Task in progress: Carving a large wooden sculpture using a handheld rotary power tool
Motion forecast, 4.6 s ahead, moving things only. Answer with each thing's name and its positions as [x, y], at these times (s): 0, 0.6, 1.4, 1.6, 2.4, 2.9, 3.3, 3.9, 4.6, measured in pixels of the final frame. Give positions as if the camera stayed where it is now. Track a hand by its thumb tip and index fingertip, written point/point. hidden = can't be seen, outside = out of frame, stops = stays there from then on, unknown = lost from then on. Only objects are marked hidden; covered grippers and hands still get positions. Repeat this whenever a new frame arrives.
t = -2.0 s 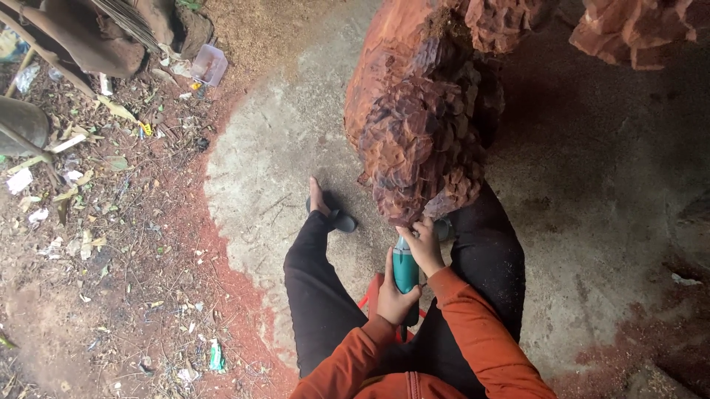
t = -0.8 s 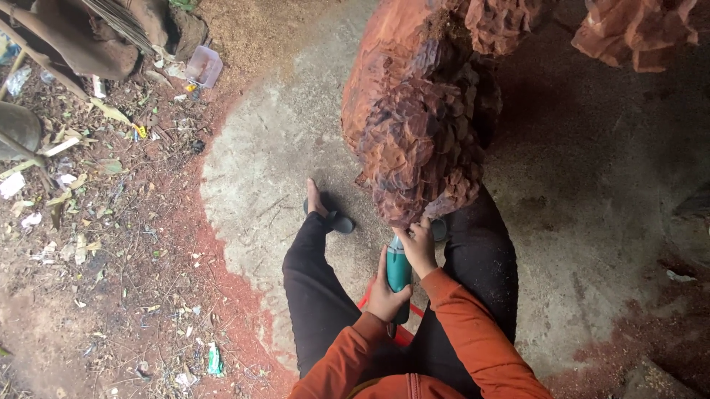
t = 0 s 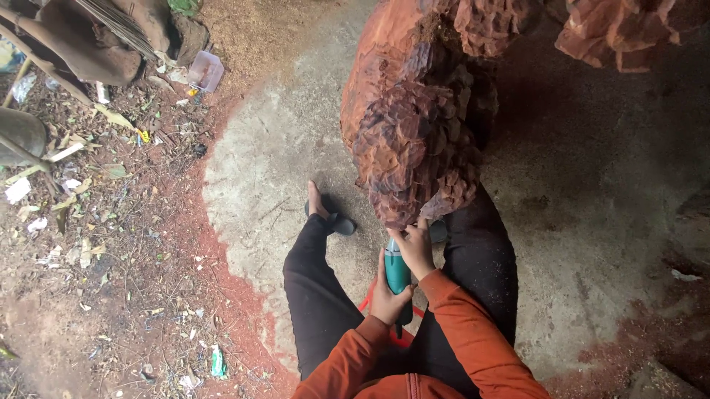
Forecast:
teal rotary power tool: [397, 276] [408, 272] [411, 267] [410, 268] [408, 268] [408, 273] [405, 275] [397, 281] [394, 277]
left hand: [420, 287]/[385, 248] [427, 286]/[394, 245] [430, 273]/[393, 239] [431, 275]/[392, 241] [426, 279]/[394, 238] [426, 285]/[394, 245] [420, 284]/[389, 250] [412, 281]/[386, 242] [411, 273]/[384, 235]
right hand: [389, 227]/[396, 229] [409, 223]/[413, 234] [407, 219]/[410, 225] [403, 220]/[406, 224] [408, 221]/[414, 226] [406, 221]/[416, 233] [398, 226]/[407, 235] [397, 226]/[388, 240] [398, 222]/[392, 231]

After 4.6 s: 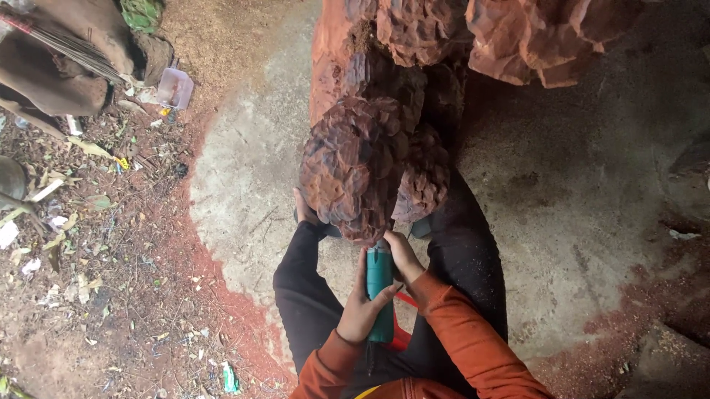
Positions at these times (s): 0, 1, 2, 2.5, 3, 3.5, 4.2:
teal rotary power tool: [379, 288] [395, 288] [415, 289] [427, 280] [425, 274] [420, 279] [400, 285]
left hand: [393, 285]/[364, 247] [409, 288]/[373, 255] [428, 287]/[387, 257] [440, 278]/[395, 250] [436, 272]/[393, 246] [432, 280]/[392, 249] [410, 287]/[381, 249]
right hand: [380, 229]/[374, 239] [382, 229]/[377, 249] [391, 230]/[390, 242] [399, 222]/[401, 242] [403, 223]/[400, 229] [402, 226]/[400, 237] [396, 228]/[391, 240]

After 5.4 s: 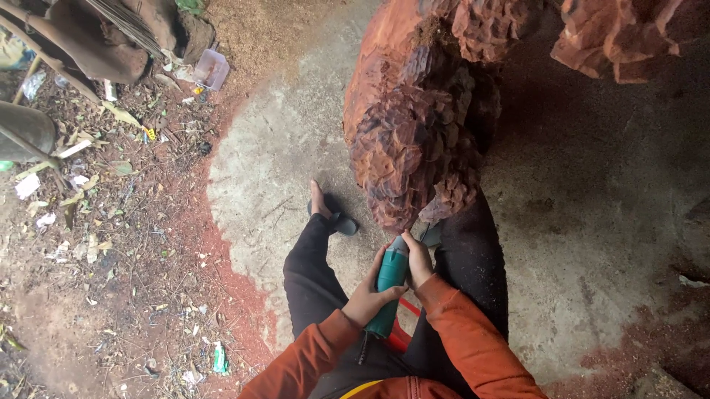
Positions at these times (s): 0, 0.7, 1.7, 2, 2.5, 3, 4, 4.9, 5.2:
teal rotary power tool: [389, 282] [365, 265] [368, 263] [366, 260] [366, 259] [370, 260] [372, 247] [352, 258] [353, 248]
left hand: [403, 287]/[386, 243] [381, 289]/[369, 237] [382, 281]/[366, 232] [379, 281]/[370, 230] [381, 277]/[369, 227] [388, 275]/[370, 225] [378, 269]/[370, 220] [364, 279]/[357, 230] [358, 271]/[362, 223]
right hand: [405, 230]/[395, 241] [382, 227]/[383, 242] [387, 225]/[385, 238] [388, 223]/[384, 225] [386, 222]/[383, 225] [384, 222]/[382, 226] [379, 227]/[380, 233] [370, 227]/[371, 234] [380, 219]/[376, 226]

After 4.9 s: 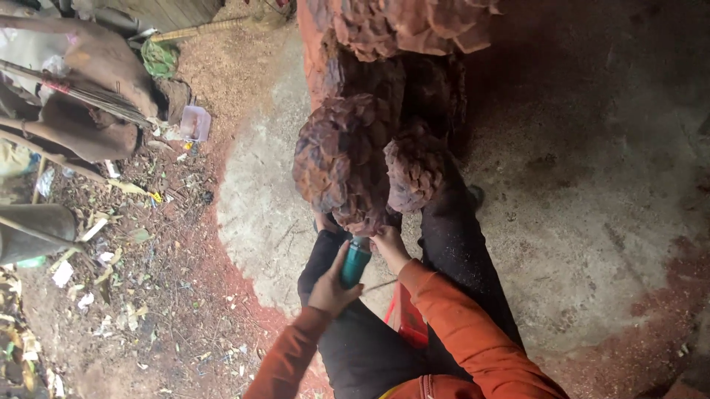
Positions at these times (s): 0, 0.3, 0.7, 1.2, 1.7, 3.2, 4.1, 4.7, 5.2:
teal rotary power tool: [353, 268] [351, 259] [359, 263] [359, 264] [359, 264] [372, 275] [374, 273] stops
left hand: [366, 287]/[348, 241] [359, 280]/[352, 233] [367, 284]/[356, 236] [364, 287]/[358, 237] [362, 286]/[357, 238] [379, 293]/[364, 250] [386, 288]/[365, 248] stops
right hand: [365, 233]/[368, 240] [373, 224]/[371, 231] [371, 219]/[368, 225] [373, 222]/[368, 224] [374, 218]/[366, 222] [381, 233]/[386, 249] [380, 233]/[386, 247] [378, 234]/[378, 239] [382, 231]/[380, 238]

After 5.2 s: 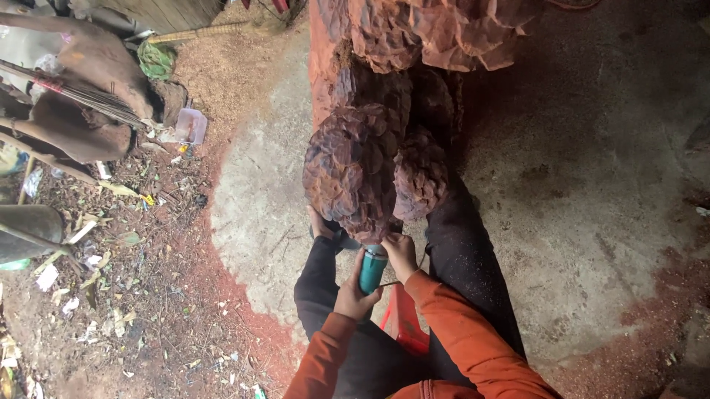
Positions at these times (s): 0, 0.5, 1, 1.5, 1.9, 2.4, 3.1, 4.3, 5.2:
teal rotary power tool: [371, 274] [376, 280] [327, 253] [322, 248] [323, 250] [328, 256] [341, 261] [357, 271] [360, 272]
left hand: [385, 291]/[364, 248] [391, 289]/[361, 253] [328, 271]/[331, 239] [329, 259]/[318, 246] [330, 263]/[319, 246] [330, 273]/[333, 236] [342, 282]/[344, 235] [362, 298]/[363, 245] [365, 297]/[363, 244]
right hand: [379, 236]/[377, 242] [370, 235]/[376, 248] [360, 234]/[363, 240] [360, 232]/[363, 236] [359, 231]/[361, 233] [360, 230]/[361, 230] [363, 227]/[362, 225] [377, 236]/[373, 243] [376, 233]/[380, 245]

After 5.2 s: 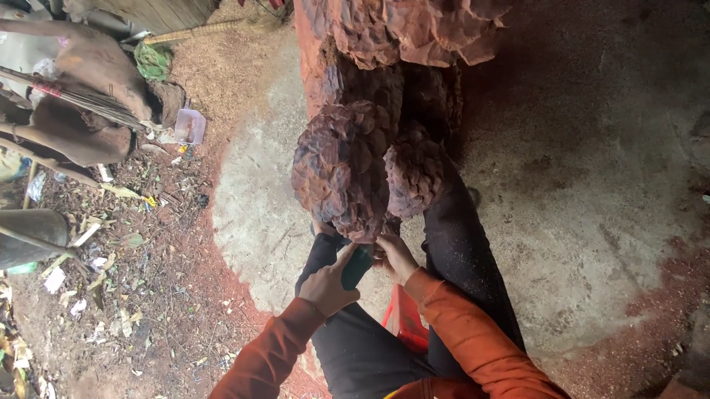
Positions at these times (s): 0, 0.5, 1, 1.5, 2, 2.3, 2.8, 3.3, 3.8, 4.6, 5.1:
teal rotary power tool: [354, 269] [352, 270] [352, 271] [351, 275] [369, 280] [367, 276] [368, 281] [338, 261] [323, 244] [318, 244] [328, 252]
left hand: [358, 295]/[356, 241] [359, 296]/[355, 243] [359, 295]/[354, 243] [358, 297]/[349, 246] [378, 297]/[355, 254] [374, 293]/[353, 249] [378, 300]/[356, 257] [338, 285]/[343, 233] [318, 256]/[316, 243] [312, 255]/[303, 246] [321, 268]/[334, 231]
right hand: [370, 230]/[374, 242] [369, 235]/[370, 241] [368, 235]/[369, 241] [361, 237]/[362, 238] [365, 239]/[376, 250] [371, 237]/[381, 248] [368, 242]/[378, 253] [360, 241]/[358, 238] [353, 235]/[354, 228] [349, 237]/[354, 222] [349, 237]/[357, 219]

